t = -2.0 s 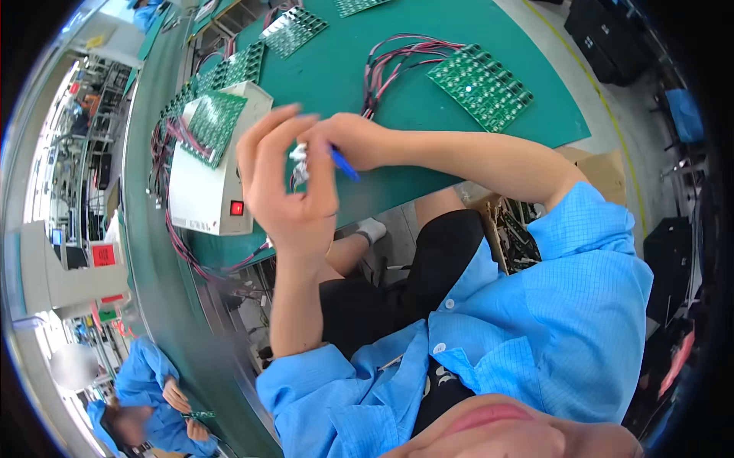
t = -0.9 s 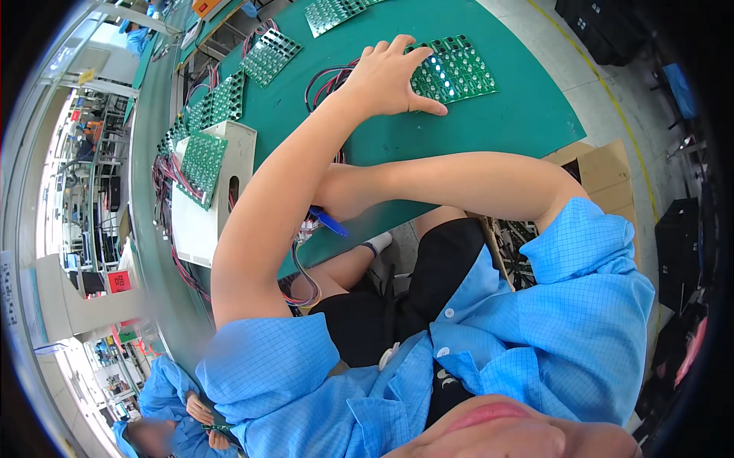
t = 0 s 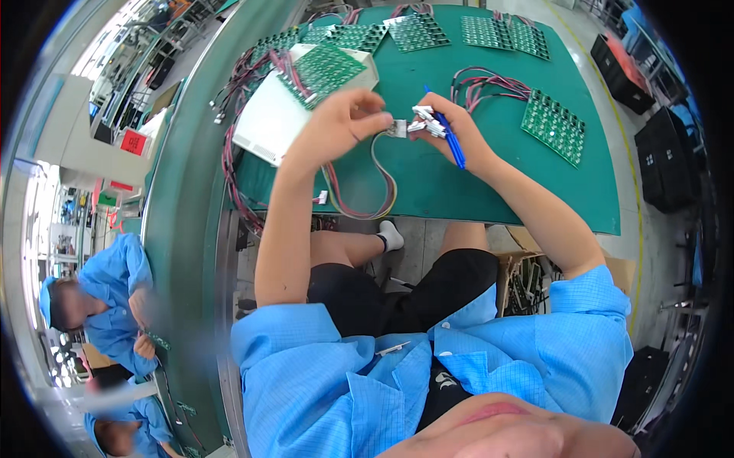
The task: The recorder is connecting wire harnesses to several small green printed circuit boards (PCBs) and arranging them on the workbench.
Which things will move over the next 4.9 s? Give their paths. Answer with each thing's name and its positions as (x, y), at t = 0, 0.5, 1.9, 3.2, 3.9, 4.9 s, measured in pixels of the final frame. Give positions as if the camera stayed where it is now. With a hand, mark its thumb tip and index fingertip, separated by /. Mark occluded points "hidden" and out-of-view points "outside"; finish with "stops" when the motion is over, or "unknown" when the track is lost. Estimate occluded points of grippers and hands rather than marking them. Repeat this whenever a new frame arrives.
blue marker pen: (448, 135) (458, 136) (456, 141) hidden hidden (464, 127)
red-black wire harness bundle with white plugs: (468, 98) (462, 98) (463, 104) (450, 85) (457, 85) (468, 89)
multicolored test cable with connector: (397, 128) (383, 151) (404, 143) hidden hidden (384, 144)
left hand: (386, 116)/(382, 110) (406, 154)/(401, 149) (397, 137)/(408, 141) (560, 165)/(578, 123) (556, 162)/(577, 123) (405, 148)/(395, 142)
right hand: (413, 135)/(417, 122) (422, 129)/(422, 124) (412, 142)/(413, 138) (370, 155)/(361, 147) (383, 161)/(373, 151) (427, 110)/(425, 110)

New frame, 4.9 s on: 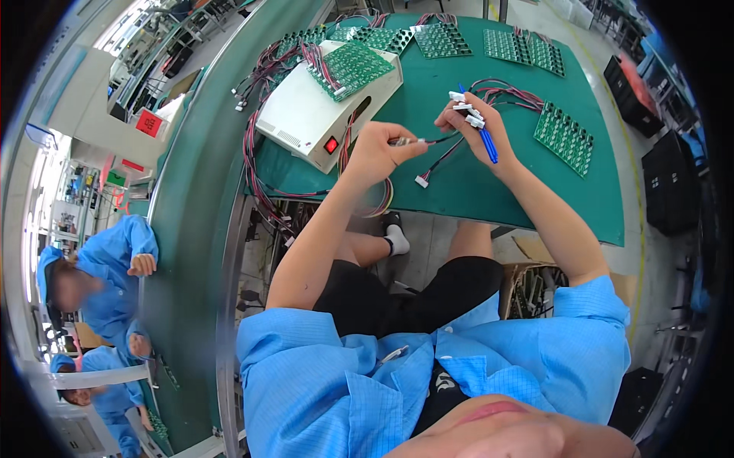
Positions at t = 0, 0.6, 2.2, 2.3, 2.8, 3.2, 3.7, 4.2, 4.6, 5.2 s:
blue marker pen: (482, 131) (476, 139) (431, 172) (431, 172) (439, 177) (471, 149) (471, 140) (456, 150) (470, 141) (465, 149)
red-black wire harness bundle with white plugs: (487, 95) (486, 101) (465, 129) (465, 131) (467, 132) (481, 103) stops
multicolored test cable with connector: (404, 142) (417, 129) (405, 167) (399, 175) (400, 177) (418, 134) (415, 148) (416, 148) (414, 134) (422, 139)
left hand: (424, 147)/(413, 142) (416, 127)/(425, 125) (538, 151)/(555, 113) (534, 151)/(546, 108) (538, 150)/(554, 107) (461, 113)/(449, 96) (424, 158)/(417, 152) (435, 133)/(430, 148) (411, 123)/(421, 132) (420, 134)/(425, 142)
right hand: (448, 112)/(446, 112) (441, 126)/(440, 128) (426, 167)/(410, 142) (428, 168)/(411, 144) (428, 164)/(410, 142) (435, 140)/(427, 134) (440, 124)/(436, 125) (441, 147)/(430, 134) (432, 135)/(435, 137) (429, 142)/(434, 141)

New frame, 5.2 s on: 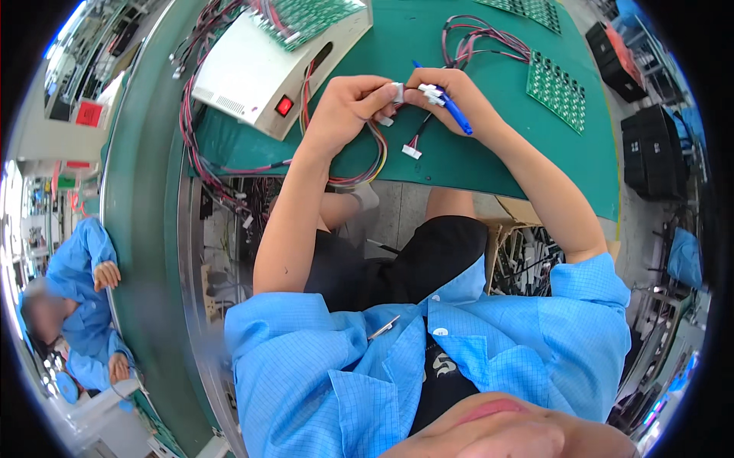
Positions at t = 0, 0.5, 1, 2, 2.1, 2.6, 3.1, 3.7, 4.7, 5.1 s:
blue marker pen: (448, 105) (421, 111) (407, 118) (449, 127) (475, 116) (474, 101) (469, 95) (470, 89) (490, 67) (476, 78)
red-black wire harness bundle with white plugs: (464, 50) (460, 57) (439, 73) hidden hidden (477, 50) (466, 40) (474, 38) (478, 37) (470, 42)
multicolored test cable with connector: (396, 93) (387, 103) (376, 107) hidden hidden (412, 98) (422, 109) (398, 93) (429, 66) (417, 77)
left hand: (393, 87)/(399, 97) (392, 94)/(396, 89) (525, 90)/(533, 58) (528, 91)/(552, 53) (548, 81)/(545, 49) (429, 93)/(410, 86) (446, 85)/(421, 82) (420, 65)/(418, 68) (437, 77)/(434, 62) (428, 90)/(430, 73)
right hand: (404, 96)/(409, 95) (391, 112)/(392, 101) (391, 119)/(377, 101) (416, 112)/(402, 101) (435, 95)/(427, 86) (427, 78)/(429, 83) (430, 66)/(426, 69) (435, 64)/(429, 57) (447, 54)/(450, 65) (432, 67)/(442, 80)

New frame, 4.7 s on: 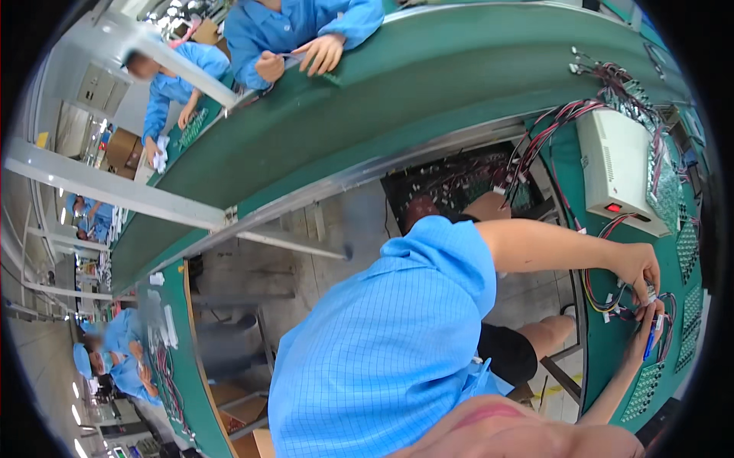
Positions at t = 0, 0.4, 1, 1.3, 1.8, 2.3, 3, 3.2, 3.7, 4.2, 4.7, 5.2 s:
blue marker pen: (651, 335) (646, 330) (625, 304) (614, 282) (616, 291) (615, 322) (646, 328) (647, 313) (639, 316) (628, 307) (639, 423) (634, 418)
red-black wire harness bundle with white plugs: (667, 318) (665, 315) (658, 321) (643, 305) (674, 313) (670, 298) (672, 316) (669, 315) (663, 306) (661, 306) (653, 306) (651, 305)
multicolored test cable with connector: (648, 294) (641, 290) (622, 257) (610, 247) (608, 254) (617, 258) (628, 262) (628, 247) (637, 266) (626, 267) (631, 254) (631, 253)
left hand: (644, 304)/(650, 296) (636, 302)/(645, 298) (670, 349)/(680, 335) (631, 386)/(648, 395) (628, 384)/(650, 387) (639, 385)/(665, 381) (641, 283)/(636, 278) (643, 270)/(641, 267) (643, 268)/(647, 270) (637, 269)/(638, 272) (635, 276)/(644, 267) (637, 278)/(641, 268)
right hand: (654, 301)/(646, 306) (646, 296)/(638, 305) (633, 282)/(631, 283) (623, 270)/(626, 266) (624, 276)/(636, 265) (621, 293)/(635, 276) (654, 294)/(652, 292) (655, 291)/(654, 289) (642, 285)/(635, 285) (634, 281)/(633, 285) (651, 404)/(655, 402) (641, 409)/(645, 407)

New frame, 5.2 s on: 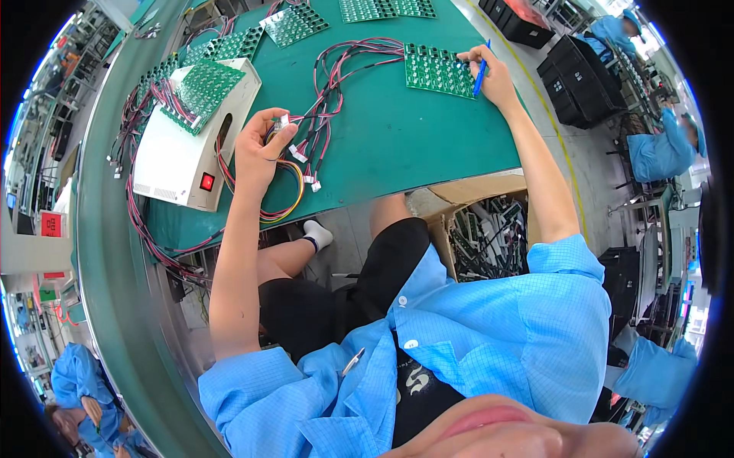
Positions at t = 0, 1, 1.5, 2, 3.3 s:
blue marker pen: (482, 70) (482, 63) (451, 78) (462, 77) (487, 88)
multicolored test cable with connector: (279, 124) (286, 127) (277, 136) (293, 119) (293, 119)
left hand: (294, 126)/(287, 116) (302, 129)/(294, 120) (294, 126)/(296, 117) (401, 100)/(395, 84) (413, 98)/(408, 81)
right hand: (471, 62)/(470, 57) (468, 49)/(469, 43) (429, 73)/(426, 79) (439, 71)/(439, 81) (467, 79)/(467, 92)

